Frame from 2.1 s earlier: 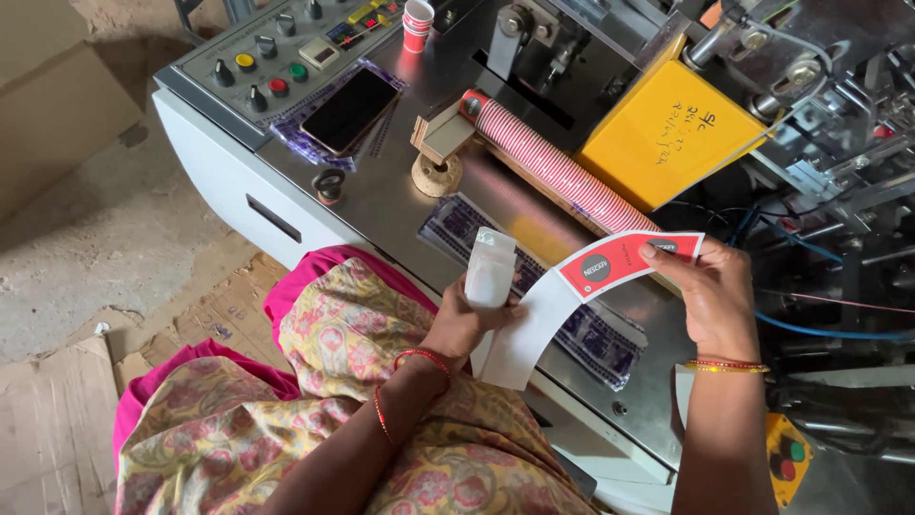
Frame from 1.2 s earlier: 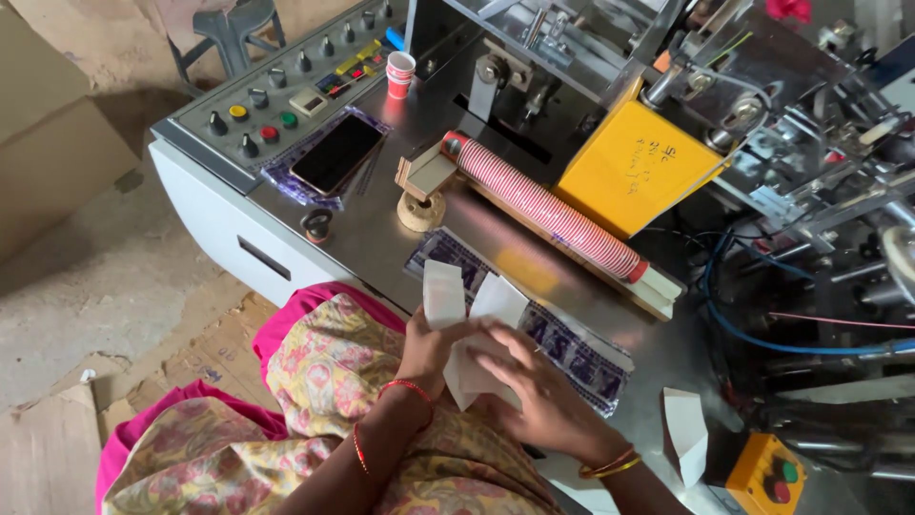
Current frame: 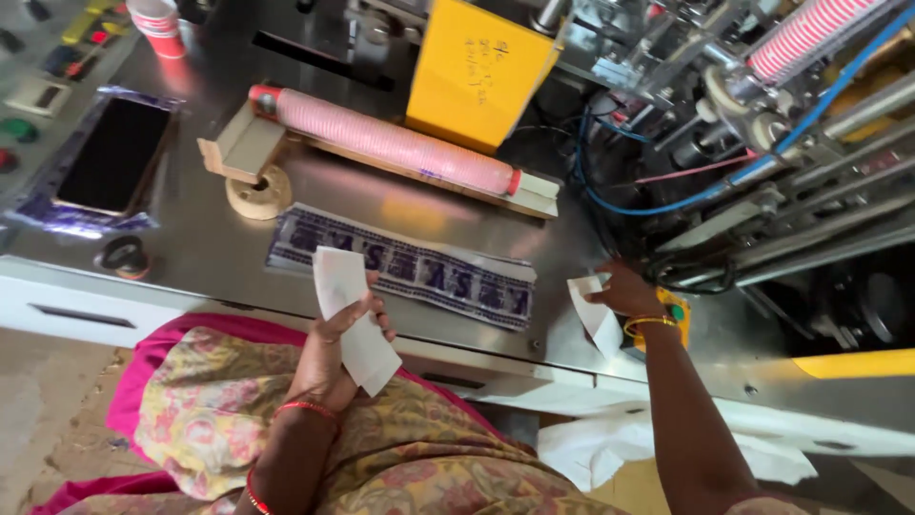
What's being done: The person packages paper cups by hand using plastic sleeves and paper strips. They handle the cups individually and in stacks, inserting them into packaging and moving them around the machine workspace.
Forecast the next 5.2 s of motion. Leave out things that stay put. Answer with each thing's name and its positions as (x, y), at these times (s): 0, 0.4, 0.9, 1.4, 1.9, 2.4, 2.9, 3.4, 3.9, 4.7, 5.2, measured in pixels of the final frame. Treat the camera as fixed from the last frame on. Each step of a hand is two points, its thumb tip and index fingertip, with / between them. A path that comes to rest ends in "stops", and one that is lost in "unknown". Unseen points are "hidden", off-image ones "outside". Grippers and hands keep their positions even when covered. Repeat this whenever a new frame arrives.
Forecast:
bunch of white paper cup blanks: (353, 320) (358, 326) (296, 330) (352, 304) (361, 321) (418, 332) (430, 297) (450, 125) (437, 119) stops
bent white paper cup blank: (595, 312) (440, 296) (538, 279) (745, 419) (588, 296) (618, 285) stops
left hand: (367, 303)/(373, 279) (348, 292)/(371, 286) (327, 353)/(326, 322) (393, 310)/(393, 297) (389, 325)/(393, 309) (423, 370)/(434, 342) (395, 320)/(397, 298) (387, 304)/(379, 291) (333, 268)/(328, 244) (239, 146)/(216, 137) (240, 151)/(219, 145)
right hand: (586, 299)/(596, 271) (446, 269)/(435, 235) (550, 265)/(549, 242) (770, 414)/(775, 412) (597, 284)/(601, 271) (495, 316)/(507, 242) (466, 298)/(458, 283) (482, 138)/(478, 116) (465, 128)/(466, 120) stops

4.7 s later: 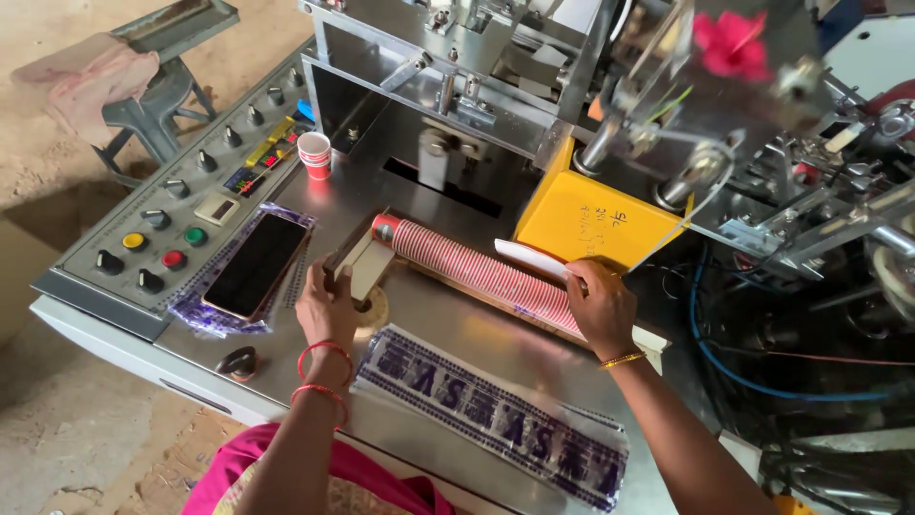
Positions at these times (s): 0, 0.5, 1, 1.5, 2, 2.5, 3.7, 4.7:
second stack of red paper cups: outside outside outside outside outside outside outside (465, 332)
left hand: (347, 268)/(330, 257) (347, 274)/(331, 265) (342, 282)/(311, 257) (364, 338)/(323, 302) (378, 334)/(329, 286) (364, 355)/(316, 324) (354, 374)/(346, 367) (367, 396)/(359, 371)
right hand: (570, 273)/(571, 268) (569, 272)/(570, 269) (565, 282)/(564, 280) (599, 358)/(601, 356) (622, 379)/(631, 368) (869, 350)/(911, 335) outside (612, 366)/(631, 351)

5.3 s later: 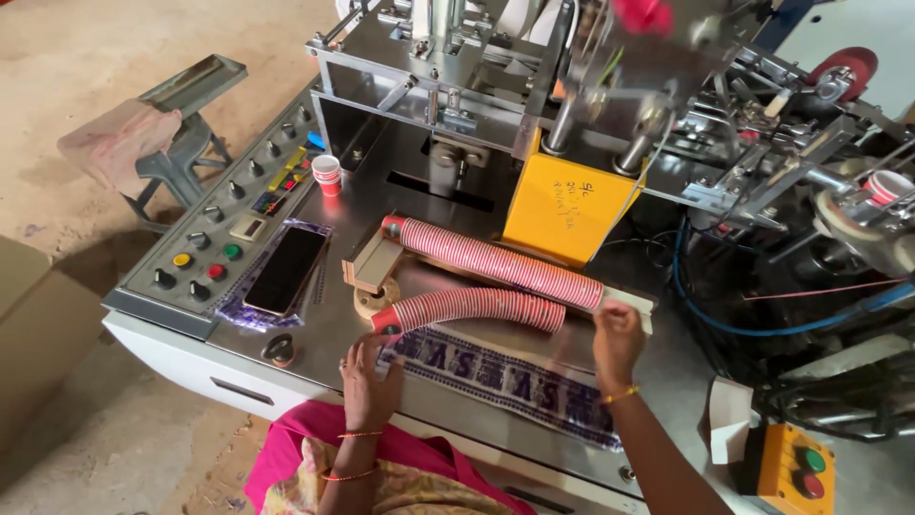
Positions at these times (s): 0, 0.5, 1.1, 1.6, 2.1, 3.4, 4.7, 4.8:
second stack of red paper cups: (469, 303) (499, 301) (482, 301) stops
clear plastic sleeve with purple print: hidden hidden hidden (539, 390) (497, 389) (542, 419) (491, 396) (491, 392)
left hand: (399, 361)/(387, 337) (425, 323)/(420, 300) (458, 382)/(452, 363) (477, 405)/(464, 352) (439, 382)/(442, 364) (465, 395)/(456, 390) (390, 360)/(391, 362) (390, 358)/(392, 362)
right hand: (595, 311)/(604, 304) (574, 344)/(586, 332) (482, 405)/(497, 392) (479, 405)/(490, 381) (513, 377)/(514, 371) (492, 379)/(498, 382) (573, 299)/(575, 280) (563, 298)/(570, 277)

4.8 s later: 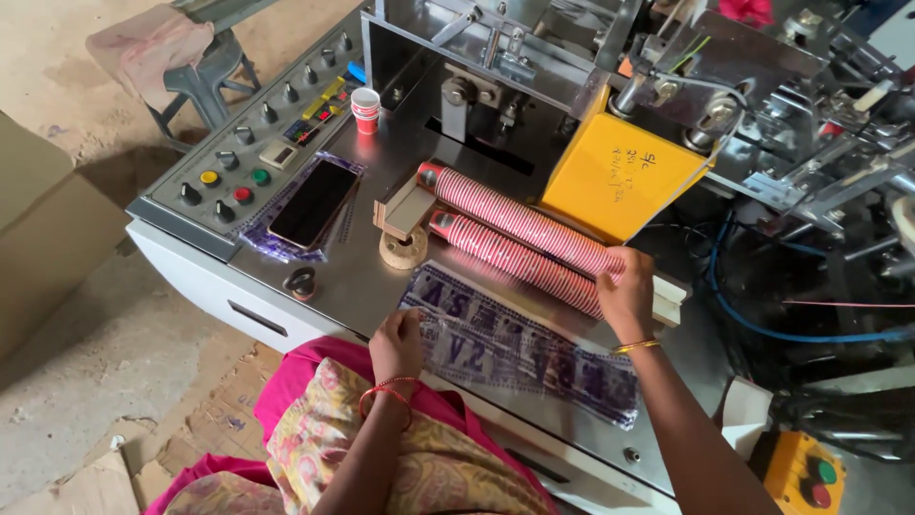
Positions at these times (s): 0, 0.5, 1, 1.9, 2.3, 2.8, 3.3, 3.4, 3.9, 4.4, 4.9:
long stack of red paper cups: (508, 216) (508, 216) (494, 211) (465, 207) (457, 326) (416, 399) (413, 403) (411, 404) stops
short stack of red paper cups: hidden (599, 260) (622, 279) stops
clear plastic sleeve with purple print: (512, 358) (517, 355) (502, 350) (467, 345) (385, 313) (323, 337) (318, 350) stops
left hand: (413, 311)/(414, 315) (412, 309)/(413, 314) (409, 304)/(408, 308) (402, 308)/(411, 314) (360, 298)/(378, 282) (298, 302)/(341, 274) (280, 317)/(335, 282) (278, 318)/(337, 284) (275, 317)/(335, 284) (273, 318)/(333, 286) (271, 317)/(332, 277)
right hand: (598, 272)/(609, 251) (579, 262)/(586, 239) (555, 237)/(560, 235) (461, 164)/(424, 178) (433, 257)/(402, 253) (503, 429)/(490, 413) outside outside outside/(515, 513) (523, 510)/(498, 497) (509, 497)/(485, 484)

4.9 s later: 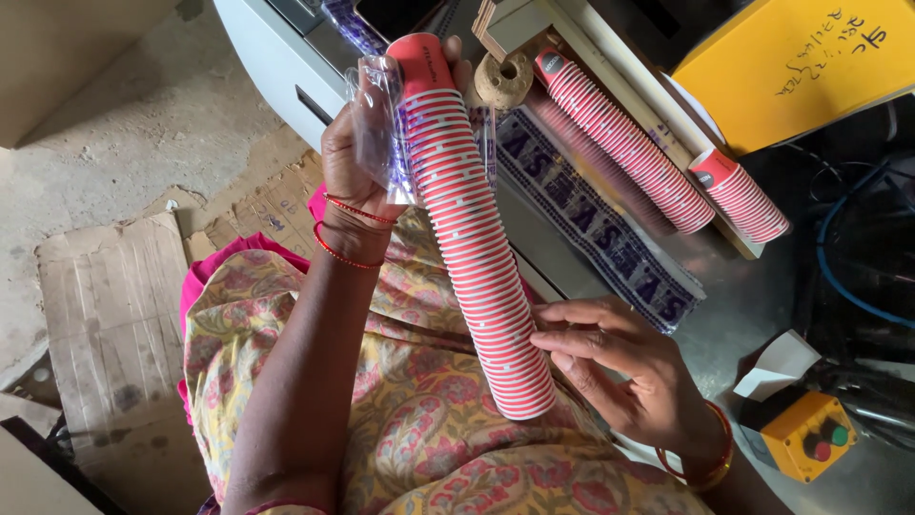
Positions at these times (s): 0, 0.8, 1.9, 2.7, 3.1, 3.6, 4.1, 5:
long stack of red paper cups: (469, 232) (471, 230) (469, 234) (466, 234) (468, 235) (470, 245) (475, 248) (620, 189)
clear plastic sleeve with purple print: (390, 132) (393, 130) (392, 131) (392, 139) (389, 140) (392, 145) (399, 158) (541, 148)
left hand: (357, 68)/(437, 48) (354, 62)/(439, 31) (353, 55)/(437, 14) (354, 62)/outside (354, 61)/(428, 22) (357, 78)/(433, 32) (366, 86)/(450, 31) (558, 193)/(563, 186)
right hand: (561, 358)/(541, 337) (545, 328)/(531, 307) (520, 285)/(511, 256) (511, 262)/(504, 223) (511, 250)/(509, 207) (517, 231)/(508, 181) (521, 209)/(511, 152) (645, 176)/(621, 108)

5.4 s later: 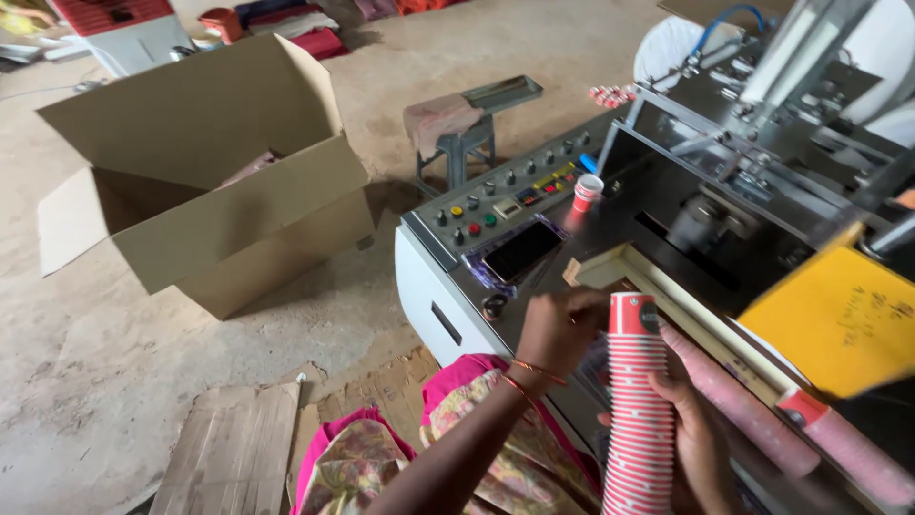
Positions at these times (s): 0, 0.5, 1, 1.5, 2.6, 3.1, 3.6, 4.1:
long stack of red paper cups: (639, 415) (640, 434) (641, 433) (635, 436) (586, 400) (629, 422) (626, 407) (676, 471)
clear plastic sleeve with purple print: (593, 358) (589, 376) (593, 386) (597, 325) (583, 395) (638, 408) (639, 397) (685, 462)
left hand: (597, 314)/(609, 302) (605, 312)/(609, 296) (611, 333)/(624, 315) (606, 280)/(611, 271) (631, 504)/(653, 477) (609, 413)/(594, 339) (592, 410)/(619, 413) (675, 457)/(690, 440)
right hand: (659, 376)/(626, 364) (664, 381)/(623, 362) (668, 378)/(625, 367) (652, 384)/(622, 373) (617, 476)/(635, 424) (707, 378)/(712, 381) (721, 401)/(718, 389) (707, 424)/(692, 398)

